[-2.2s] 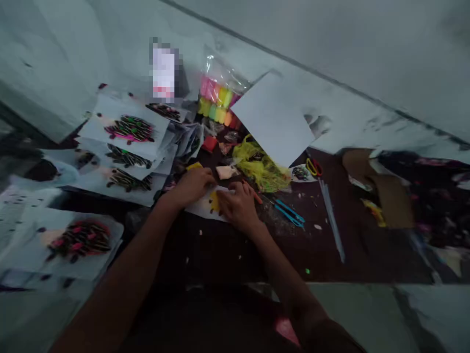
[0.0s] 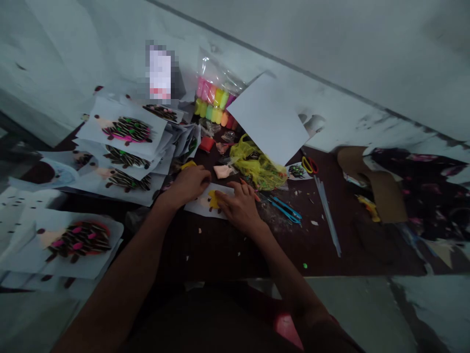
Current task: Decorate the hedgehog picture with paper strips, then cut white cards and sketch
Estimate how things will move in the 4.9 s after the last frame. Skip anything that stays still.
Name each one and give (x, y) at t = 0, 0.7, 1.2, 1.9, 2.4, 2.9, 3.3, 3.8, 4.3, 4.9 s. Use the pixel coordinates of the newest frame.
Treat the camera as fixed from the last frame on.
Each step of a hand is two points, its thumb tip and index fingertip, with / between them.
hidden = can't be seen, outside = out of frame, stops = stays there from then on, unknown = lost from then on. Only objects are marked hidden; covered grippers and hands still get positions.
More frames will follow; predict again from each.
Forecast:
pale pink clay lump: (222, 171) (222, 171) (222, 171) (222, 171) (222, 171) (222, 171) (222, 171) (222, 171) (218, 168) (214, 165)
left hand: (205, 181)/(209, 184) (204, 181)/(206, 184) (205, 181)/(206, 184) (199, 170)/(206, 171) (206, 165)/(214, 164) (226, 165)/(231, 157) (212, 151)/(214, 149) (220, 160)/(228, 148) (217, 166)/(227, 162) (210, 173)/(218, 174)
right hand: (219, 202)/(215, 192) (243, 186)/(236, 180) (233, 205)/(224, 197) (244, 192)/(238, 189) (243, 173)/(239, 168) (245, 168)/(241, 169) (245, 170)/(241, 165) (234, 172)/(226, 165) (250, 163)/(245, 159) (244, 160)/(238, 159)

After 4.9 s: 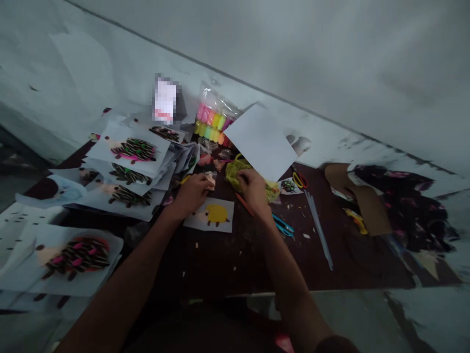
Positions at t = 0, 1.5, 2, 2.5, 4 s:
left hand: (206, 188)/(214, 189) (206, 194)/(211, 195) stops
right hand: (238, 176)/(233, 174) (221, 190)/(218, 189) (220, 189)/(216, 191) (217, 201)/(212, 200) (211, 203)/(210, 208)

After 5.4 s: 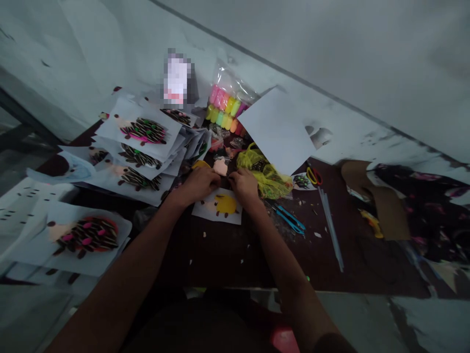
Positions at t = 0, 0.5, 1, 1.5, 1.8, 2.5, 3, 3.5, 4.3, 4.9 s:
left hand: (215, 184)/(219, 187) (215, 183)/(220, 186) (229, 179)/(232, 179) (220, 179)/(224, 180) (217, 170)/(222, 171) (221, 171)/(217, 179) (220, 166)/(223, 169) (226, 172)/(222, 176) (209, 184)/(218, 184) (210, 184)/(219, 185)
right hand: (229, 178)/(228, 178) (228, 177)/(227, 176) (232, 175)/(229, 178) (233, 174)/(228, 177) (232, 171)/(232, 177) (223, 172)/(215, 170) (231, 167)/(228, 167) (225, 175)/(223, 174) (224, 194)/(220, 197) (219, 195)/(218, 199)

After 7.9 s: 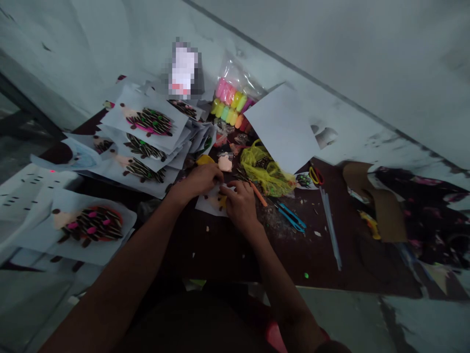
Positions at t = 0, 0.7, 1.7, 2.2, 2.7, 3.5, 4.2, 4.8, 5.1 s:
small dark strip: hidden hidden hidden hidden (236, 176) (237, 184) (227, 191) (225, 195) (225, 196)
right hand: (228, 194)/(217, 187) (230, 195)/(219, 188) (227, 191)/(220, 189) (226, 189)/(221, 192) (238, 178)/(235, 179) (244, 185)/(237, 185) (234, 196)/(224, 192) (229, 197)/(223, 198) (229, 197)/(223, 198)

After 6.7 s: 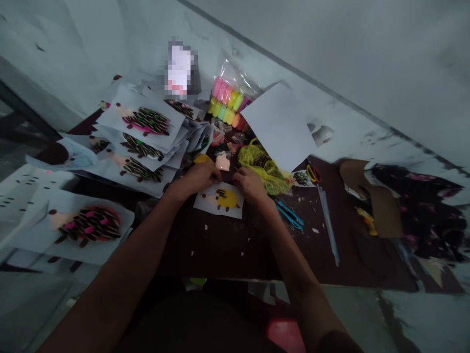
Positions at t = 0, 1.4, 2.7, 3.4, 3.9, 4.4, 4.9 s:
small dark strip: hidden hidden hidden (233, 182) (236, 179) (234, 196) (229, 201)
right hand: (233, 179)/(230, 182) (229, 201)/(220, 198) (230, 180)/(230, 179) (235, 183)/(234, 182) (243, 179)/(235, 178) (235, 197)/(231, 196) (231, 202)/(226, 202)

